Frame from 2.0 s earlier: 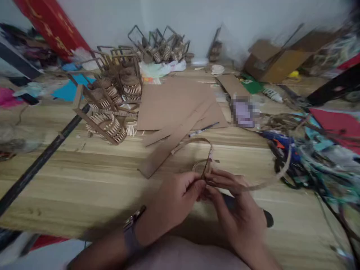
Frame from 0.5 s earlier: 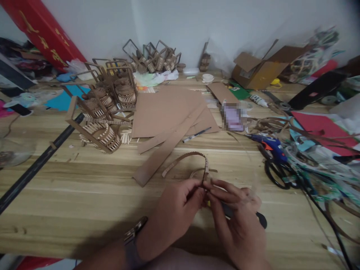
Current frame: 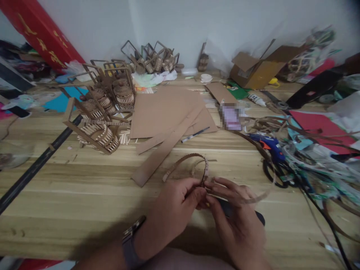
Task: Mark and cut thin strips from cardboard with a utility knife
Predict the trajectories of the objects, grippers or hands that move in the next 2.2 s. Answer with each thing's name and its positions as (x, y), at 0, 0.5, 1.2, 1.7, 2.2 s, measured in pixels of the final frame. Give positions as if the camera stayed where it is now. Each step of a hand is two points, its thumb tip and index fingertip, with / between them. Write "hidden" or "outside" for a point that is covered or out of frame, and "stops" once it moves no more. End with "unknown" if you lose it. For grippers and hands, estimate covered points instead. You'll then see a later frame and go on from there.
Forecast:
thin curled cardboard strip: (204, 186) (206, 189) (203, 187) (203, 184) (201, 179)
left hand: (206, 187)/(214, 195) (210, 192)/(216, 198) (204, 188)/(209, 201) (204, 187)/(208, 201) (201, 184)/(208, 192)
right hand: (211, 195)/(208, 191) (214, 195)/(212, 194) (209, 194)/(204, 193) (209, 190)/(205, 192) (207, 187)/(205, 184)

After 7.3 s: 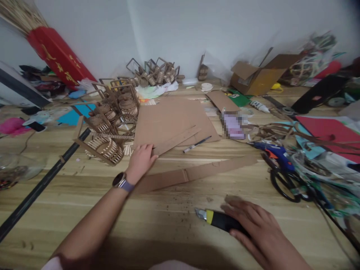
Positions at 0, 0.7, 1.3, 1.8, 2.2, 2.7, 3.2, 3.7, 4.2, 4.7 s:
long cardboard strip: (187, 175) (185, 175) (182, 175) (176, 188) (177, 191) (178, 184) stops
short cardboard strip: (172, 143) (173, 141) (207, 172) (207, 180) (207, 178) (209, 177) stops
left hand: (154, 155)/(153, 150) (153, 150)/(156, 149) (179, 168)/(185, 167) (176, 188)/(180, 179) (178, 175)/(186, 176) (181, 188)/(187, 181) (179, 180)/(186, 178) (173, 180)/(183, 176) stops
right hand: (231, 226)/(223, 209) (237, 166)/(229, 158) (258, 172)/(250, 161) (244, 179)/(235, 168) (249, 168)/(242, 162) (247, 171)/(241, 166) (246, 176)/(240, 168) (247, 176)/(239, 167) (252, 176)/(239, 167) (252, 176)/(239, 168)

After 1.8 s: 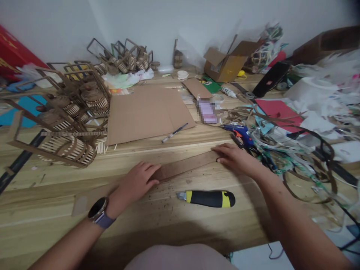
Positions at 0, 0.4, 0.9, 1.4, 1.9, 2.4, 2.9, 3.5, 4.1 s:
left hand: (157, 178)/(161, 168) (159, 165)/(166, 165) (163, 176)/(168, 169) (160, 169)/(167, 166) (154, 171)/(163, 165) (153, 170)/(163, 166) (154, 171)/(163, 165) (145, 173)/(150, 169) (142, 174)/(150, 170)
right hand: (217, 158)/(210, 150) (221, 148)/(215, 144) (220, 151)/(215, 148) (219, 155)/(214, 149) (219, 155)/(214, 149) (223, 155)/(213, 149) stops

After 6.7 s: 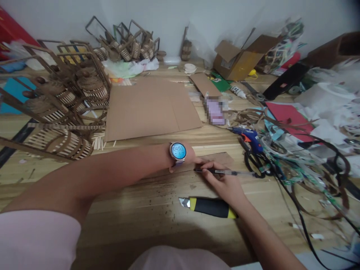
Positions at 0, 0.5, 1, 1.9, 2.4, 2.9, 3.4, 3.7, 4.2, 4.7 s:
short cardboard strip: (204, 159) (204, 159) (204, 159) (202, 161) (187, 165) (180, 167) stops
pen: (220, 172) (261, 170) (257, 167) (236, 177) (226, 173) (225, 174) (226, 174) (226, 174) (226, 189) (163, 190)
left hand: (167, 170)/(201, 166) (167, 169)/(205, 164) (167, 169)/(207, 164) (167, 169)/(206, 164) (168, 170)/(181, 168) (145, 178)/(156, 173) (146, 177)/(156, 175) (146, 172)/(155, 175) (147, 171)/(167, 170) (147, 171)/(160, 174)
right hand: (203, 169)/(202, 171) (235, 165)/(234, 168) (234, 163)/(233, 168) (225, 164)/(219, 160) (217, 165)/(212, 164) (216, 165)/(212, 163) (217, 166)/(212, 162) (217, 166)/(212, 163) (199, 169)/(193, 164) (148, 182)/(149, 184)

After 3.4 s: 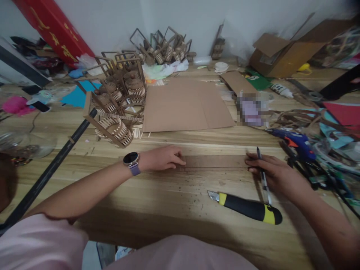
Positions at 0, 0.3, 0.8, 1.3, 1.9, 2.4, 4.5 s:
long cardboard strip: (191, 169) (191, 169) (191, 169) (191, 169) (191, 169) (191, 169) (207, 161)
short cardboard strip: (211, 161) (211, 161) (210, 161) (210, 161) (210, 161) (210, 161) (182, 155)
pen: (264, 176) (264, 176) (274, 185) (201, 178) (230, 175) (233, 174) (221, 165)
left hand: (175, 167)/(185, 167) (176, 163)/(184, 167) (176, 162)/(195, 164) (177, 162)/(188, 167) (176, 163)/(194, 166) (177, 163)/(195, 165) (155, 160)/(155, 158)
right hand: (252, 168)/(245, 164) (251, 168)/(245, 165) (234, 164)/(226, 160) (180, 170)/(181, 172) (205, 167)/(207, 173) (209, 167)/(211, 173) (213, 159)/(213, 161)

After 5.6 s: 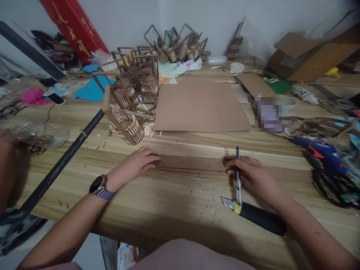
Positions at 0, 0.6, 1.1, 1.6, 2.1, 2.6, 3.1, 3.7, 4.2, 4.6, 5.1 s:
pen: (238, 176) (238, 176) (238, 178) (238, 180) (238, 179) (239, 180) (199, 172) (170, 169) (174, 167) (178, 167) (193, 167)
left hand: (154, 164)/(162, 160) (154, 162)/(161, 160) (155, 162)/(161, 159) (154, 163)/(160, 159) (157, 162)/(163, 161) (155, 159)/(172, 161) (157, 161)/(170, 163) (158, 160)/(156, 166) (155, 159)/(155, 164) (156, 161)/(156, 166) (157, 162)/(170, 163)
right hand: (229, 169)/(226, 170) (229, 169)/(226, 170) (231, 169)/(226, 171) (231, 169)/(225, 171) (231, 170)/(226, 172) (231, 170)/(225, 171) (177, 167)/(174, 168) (155, 167)/(153, 168) (156, 165)/(154, 167) (159, 165)/(159, 169) (174, 165)/(175, 169)

